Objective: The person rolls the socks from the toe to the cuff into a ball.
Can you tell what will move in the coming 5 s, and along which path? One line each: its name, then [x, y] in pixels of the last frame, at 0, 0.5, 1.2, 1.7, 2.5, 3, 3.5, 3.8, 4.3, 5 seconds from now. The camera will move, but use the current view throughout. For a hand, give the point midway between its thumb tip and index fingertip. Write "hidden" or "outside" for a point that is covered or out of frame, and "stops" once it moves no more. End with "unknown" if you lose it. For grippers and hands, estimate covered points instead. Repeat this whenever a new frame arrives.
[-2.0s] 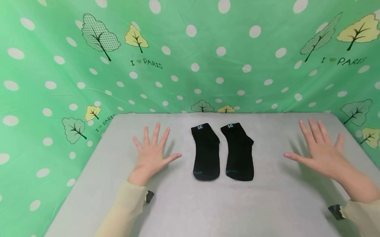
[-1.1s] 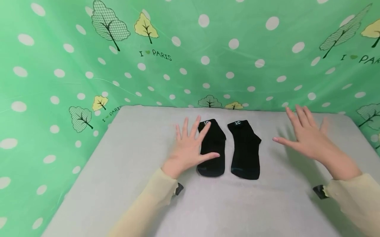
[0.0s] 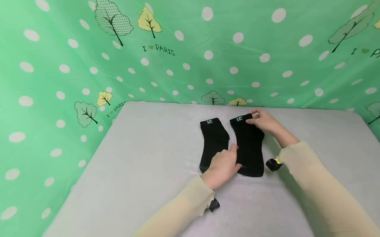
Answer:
black ankle sock with LC logo: [249, 145] [224, 139] [215, 146] [215, 145] [215, 143] [214, 142] [214, 142] [214, 142] [214, 140] [215, 139]
left hand: [237, 158] [210, 159] [203, 165] [206, 170] [206, 158] [204, 160] [203, 162] [203, 163] [202, 159] [201, 155]
right hand: [247, 117] [228, 106] [217, 128] [220, 173] [221, 162] [221, 162] [221, 166] [222, 165] [222, 161] [225, 157]

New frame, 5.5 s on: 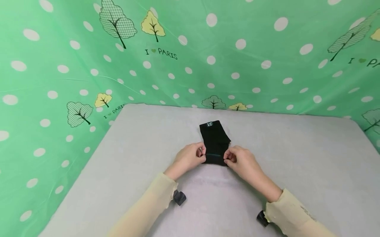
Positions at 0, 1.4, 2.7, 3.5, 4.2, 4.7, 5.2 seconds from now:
left hand: [200, 158] [202, 152] [205, 152] [206, 146] [205, 143] [205, 150] [205, 149]
right hand: [224, 162] [225, 153] [224, 153] [224, 146] [224, 143] [222, 148] [223, 150]

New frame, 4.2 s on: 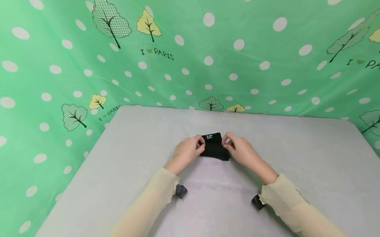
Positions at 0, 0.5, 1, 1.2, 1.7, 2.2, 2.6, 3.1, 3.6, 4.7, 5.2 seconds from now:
left hand: [202, 146] [203, 152] [203, 151] [202, 152] [200, 148] [201, 144] [201, 143] [201, 139] [209, 141] [216, 144] [214, 146]
right hand: [222, 145] [220, 150] [221, 153] [220, 153] [217, 150] [217, 142] [215, 145] [216, 140] [215, 139] [229, 148] [228, 149]

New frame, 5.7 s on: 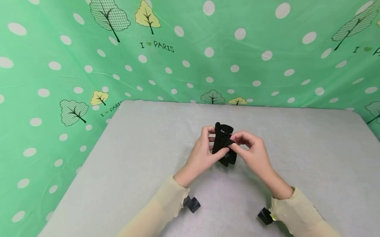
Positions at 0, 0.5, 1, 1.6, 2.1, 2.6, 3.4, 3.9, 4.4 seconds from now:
black ankle sock with LC logo: [224, 144] [222, 145] [226, 151] [226, 158] [225, 156] [217, 140] [211, 141] [211, 138] [211, 135]
black ankle sock with LC logo: [224, 144] [222, 145] [226, 151] [226, 158] [225, 156] [217, 140] [211, 141] [211, 138] [211, 135]
left hand: [221, 140] [219, 141] [228, 146] [229, 159] [231, 155] [217, 139] [202, 142] [203, 137] [205, 135]
right hand: [228, 143] [227, 145] [228, 146] [232, 145] [230, 145] [225, 142] [222, 136] [223, 135] [213, 140]

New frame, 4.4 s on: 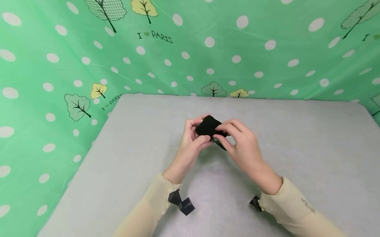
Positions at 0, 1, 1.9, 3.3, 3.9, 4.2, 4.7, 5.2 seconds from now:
black ankle sock with LC logo: [211, 129] [219, 131] [216, 127] [216, 128] [220, 131] [220, 136] stops
black ankle sock with LC logo: [211, 129] [219, 131] [216, 127] [216, 128] [220, 131] [220, 136] stops
left hand: [205, 129] [216, 127] [213, 124] [212, 127] [217, 131] [216, 134] [212, 131] [220, 136]
right hand: [213, 135] [227, 128] [226, 131] [223, 138] [225, 137] [230, 138] [232, 136] [233, 135]

